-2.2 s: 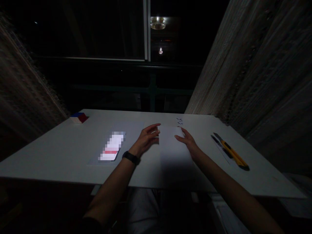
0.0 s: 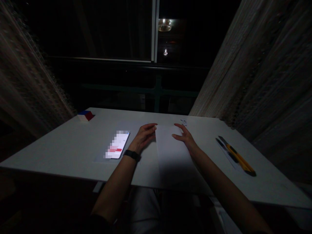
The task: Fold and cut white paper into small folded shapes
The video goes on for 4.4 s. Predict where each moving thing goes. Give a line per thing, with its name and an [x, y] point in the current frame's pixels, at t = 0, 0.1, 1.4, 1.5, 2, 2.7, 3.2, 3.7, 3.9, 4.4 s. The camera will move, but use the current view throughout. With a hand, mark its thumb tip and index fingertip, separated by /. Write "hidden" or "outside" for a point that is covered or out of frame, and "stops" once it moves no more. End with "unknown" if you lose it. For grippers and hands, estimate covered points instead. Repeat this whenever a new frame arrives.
white paper sheet: [175, 153] [174, 153] [170, 151] [170, 151] [171, 151] [173, 150] [172, 148] [175, 129] [174, 130] [177, 126]
left hand: [157, 128]/[157, 125] [157, 128]/[156, 125] [157, 126]/[156, 124] [157, 126]/[156, 124] [158, 126]/[156, 122] [159, 128]/[157, 124] [159, 125]/[157, 122] [165, 111]/[163, 106] [163, 112]/[162, 107] [165, 122]/[163, 116]
right hand: [173, 135]/[175, 125] [173, 135]/[176, 124] [173, 134]/[180, 121] [173, 134]/[181, 120] [174, 133]/[183, 119] [175, 134]/[182, 119] [177, 133]/[178, 122] [179, 129]/[185, 121] stops

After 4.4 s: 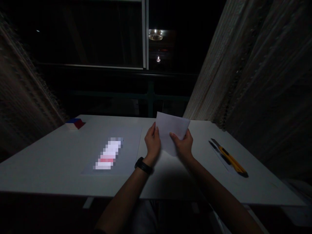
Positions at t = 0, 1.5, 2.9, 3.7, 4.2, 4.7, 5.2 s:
white paper sheet: [171, 132] [170, 132] [171, 134] [170, 133] [168, 134] [167, 134] [165, 136]
left hand: [158, 128]/[156, 122] [156, 130]/[155, 123] [157, 129]/[156, 123] [155, 128]/[155, 123] [153, 129]/[153, 123] [153, 130]/[153, 124] [150, 130]/[152, 126]
right hand: [172, 134]/[178, 128] [169, 136]/[176, 130] [171, 135]/[177, 129] [170, 135]/[174, 131] [165, 138]/[171, 132] [164, 139]/[172, 131] [162, 140]/[169, 132]

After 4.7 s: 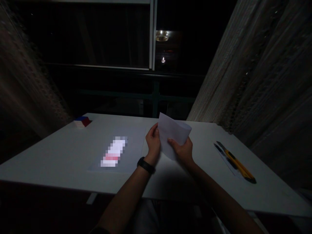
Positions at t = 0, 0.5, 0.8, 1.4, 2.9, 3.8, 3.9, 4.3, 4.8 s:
white paper sheet: [172, 135] [170, 137] [170, 137] [170, 137] [171, 137] [173, 141] [174, 141] [179, 143] [178, 142]
left hand: [158, 130]/[158, 124] [155, 130]/[157, 126] [156, 130]/[156, 126] [156, 130]/[157, 126] [156, 130]/[157, 126] [162, 131]/[162, 128] [163, 131]/[163, 128] [166, 131]/[166, 127] [165, 130]/[165, 124]
right hand: [169, 140]/[176, 132] [167, 141]/[174, 133] [167, 141]/[174, 133] [167, 141]/[174, 133] [167, 141]/[174, 133] [184, 130]/[189, 121] [184, 127]/[190, 116] [174, 121]/[176, 118] [173, 118]/[175, 120]

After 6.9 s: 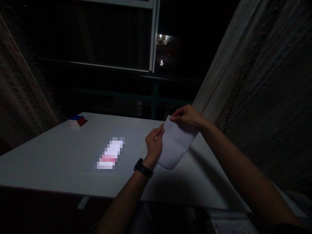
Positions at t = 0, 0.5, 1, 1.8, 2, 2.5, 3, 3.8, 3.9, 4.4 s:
white paper sheet: [175, 142] [174, 141] [173, 141] [173, 141] [172, 141] [172, 141] [173, 142] [171, 139] [170, 138] [167, 142]
left hand: [164, 131]/[165, 124] [164, 130]/[164, 123] [162, 130]/[163, 123] [162, 130]/[162, 123] [162, 130]/[162, 123] [162, 130]/[162, 123] [162, 130]/[162, 124] [162, 131]/[162, 123] [162, 130]/[162, 123] [158, 128]/[157, 122]
right hand: [169, 119]/[171, 121] [168, 119]/[169, 120] [166, 119]/[168, 121] [166, 119]/[168, 121] [166, 119]/[168, 121] [164, 122]/[165, 120] [163, 122]/[166, 122] [163, 121]/[165, 120] [163, 120]/[163, 117] [162, 119]/[161, 115]

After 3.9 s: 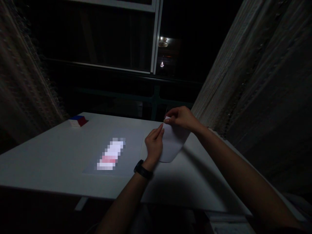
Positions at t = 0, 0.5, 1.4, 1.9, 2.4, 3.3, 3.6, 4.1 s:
white paper sheet: [172, 139] [169, 143] [171, 141] [171, 139] [172, 140] [169, 147] stops
left hand: [164, 131]/[164, 124] [160, 129]/[159, 123] [158, 129]/[157, 124] [159, 130]/[157, 125] stops
right hand: [165, 121]/[165, 118] [164, 120]/[163, 116] [169, 149]/[178, 134] [169, 148]/[180, 139] [167, 151]/[178, 143] [177, 140]/[186, 133] [177, 130]/[186, 123] [177, 131]/[183, 125]

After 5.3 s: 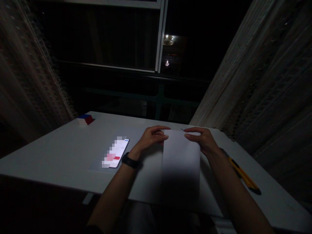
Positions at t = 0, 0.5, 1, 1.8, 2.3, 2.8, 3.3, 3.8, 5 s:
white paper sheet: [181, 164] [179, 163] [179, 160] [181, 165] [182, 166] [179, 169] [173, 166] stops
left hand: [168, 137]/[170, 129] [166, 139]/[168, 127] [165, 134]/[165, 136] [167, 136]/[165, 132] [167, 139]/[167, 130] [163, 135]/[165, 132] [162, 132]/[163, 129] [161, 133]/[160, 133] [158, 134]/[159, 134]
right hand: [185, 136]/[185, 131] [184, 137]/[183, 131] [183, 136]/[183, 130] [185, 136]/[184, 131] [184, 137]/[183, 134] [179, 138]/[177, 134] [178, 138]/[177, 134] [176, 139]/[175, 135] [177, 137]/[177, 133]

